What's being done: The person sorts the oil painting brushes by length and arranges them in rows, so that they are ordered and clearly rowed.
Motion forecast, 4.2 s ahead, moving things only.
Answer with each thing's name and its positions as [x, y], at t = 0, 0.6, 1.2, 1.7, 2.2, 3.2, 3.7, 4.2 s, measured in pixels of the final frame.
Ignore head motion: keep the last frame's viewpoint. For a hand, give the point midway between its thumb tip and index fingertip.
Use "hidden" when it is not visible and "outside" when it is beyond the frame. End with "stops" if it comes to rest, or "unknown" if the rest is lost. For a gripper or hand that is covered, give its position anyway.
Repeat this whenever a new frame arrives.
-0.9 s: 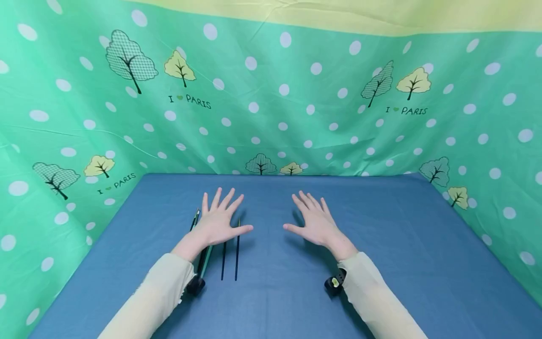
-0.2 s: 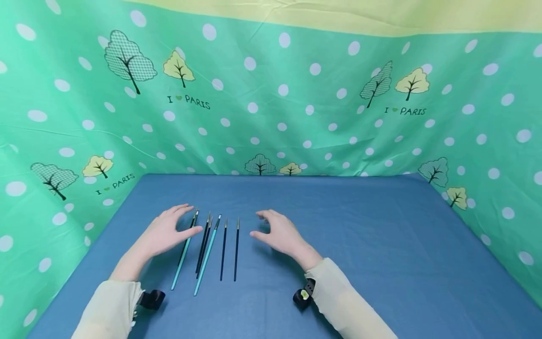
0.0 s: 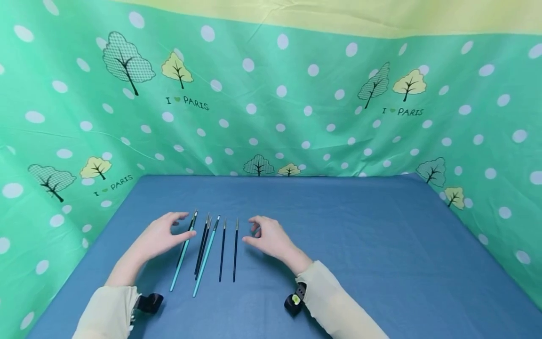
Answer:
short black paintbrush: [235, 250] [235, 250] [235, 251] [239, 250] [238, 250] [258, 227] [270, 211] [277, 206]
left hand: [187, 223] [183, 235] [183, 240] stops
right hand: [242, 230] [231, 241] [229, 243] [232, 241] [231, 242] [254, 219] [266, 206] [272, 201]

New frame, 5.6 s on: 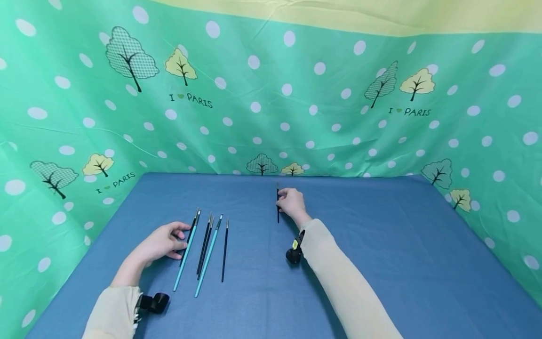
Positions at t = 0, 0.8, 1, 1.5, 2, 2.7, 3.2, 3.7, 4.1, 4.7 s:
short black paintbrush: [225, 250] [225, 250] [225, 250] [225, 250] [225, 251] [229, 250] [228, 248] [230, 243] [238, 238] [260, 224]
right hand: [274, 198] [261, 208] [249, 216] [226, 233] [219, 239] [219, 240] [221, 239] [222, 235] [230, 229] [255, 215]

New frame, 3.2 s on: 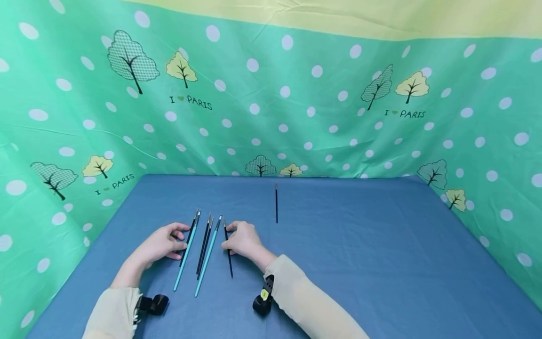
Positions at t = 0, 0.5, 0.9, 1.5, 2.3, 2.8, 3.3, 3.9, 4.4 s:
short black paintbrush: [228, 248] [229, 243] [237, 238] [259, 224] [281, 207] [284, 204] stops
right hand: [220, 238] [222, 235] [230, 229] [254, 215] [279, 200] stops

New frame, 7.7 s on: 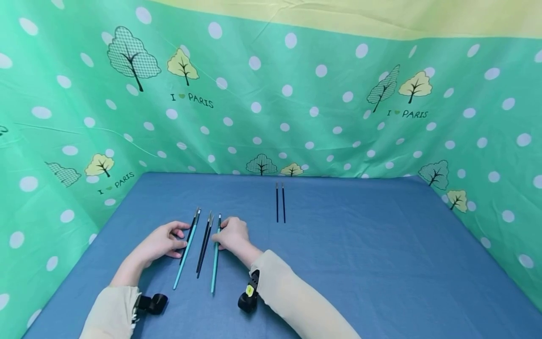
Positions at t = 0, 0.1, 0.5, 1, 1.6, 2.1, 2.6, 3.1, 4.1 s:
long teal paintbrush: [216, 252] [217, 252] [227, 256] [240, 259] [257, 263] [275, 267] [278, 270] stops
right hand: [212, 234] [212, 234] [221, 236] [235, 237] [252, 239] [270, 242] [274, 247] stops

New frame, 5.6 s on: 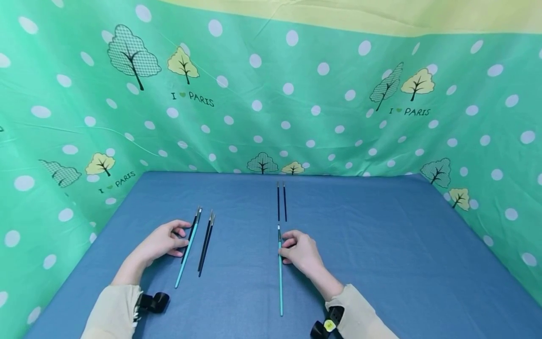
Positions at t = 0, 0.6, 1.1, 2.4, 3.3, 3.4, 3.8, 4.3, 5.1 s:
short black paintbrush: [207, 246] [207, 246] [207, 246] [207, 246] [218, 242] [217, 241] [218, 242] [219, 242] [238, 228]
right hand: [277, 245] [258, 236] [227, 234] [203, 234] [209, 232] [208, 233] [209, 234] [211, 232] [232, 219]

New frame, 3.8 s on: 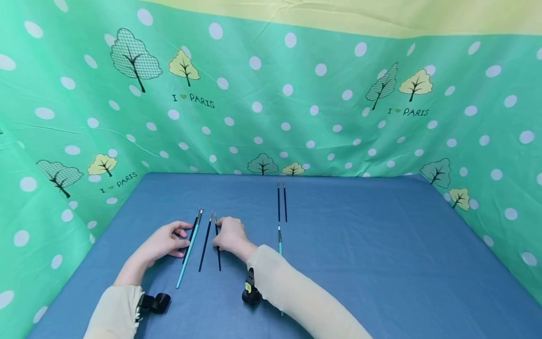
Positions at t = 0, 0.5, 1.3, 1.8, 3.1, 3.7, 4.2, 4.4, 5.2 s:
short black paintbrush: [218, 242] [219, 242] [238, 228] [256, 216] [292, 200] [292, 201] [292, 201] [292, 201] hidden
right hand: [209, 233] [211, 232] [232, 219] [251, 207] [288, 194] [288, 196] [288, 197] [288, 196] [264, 199]

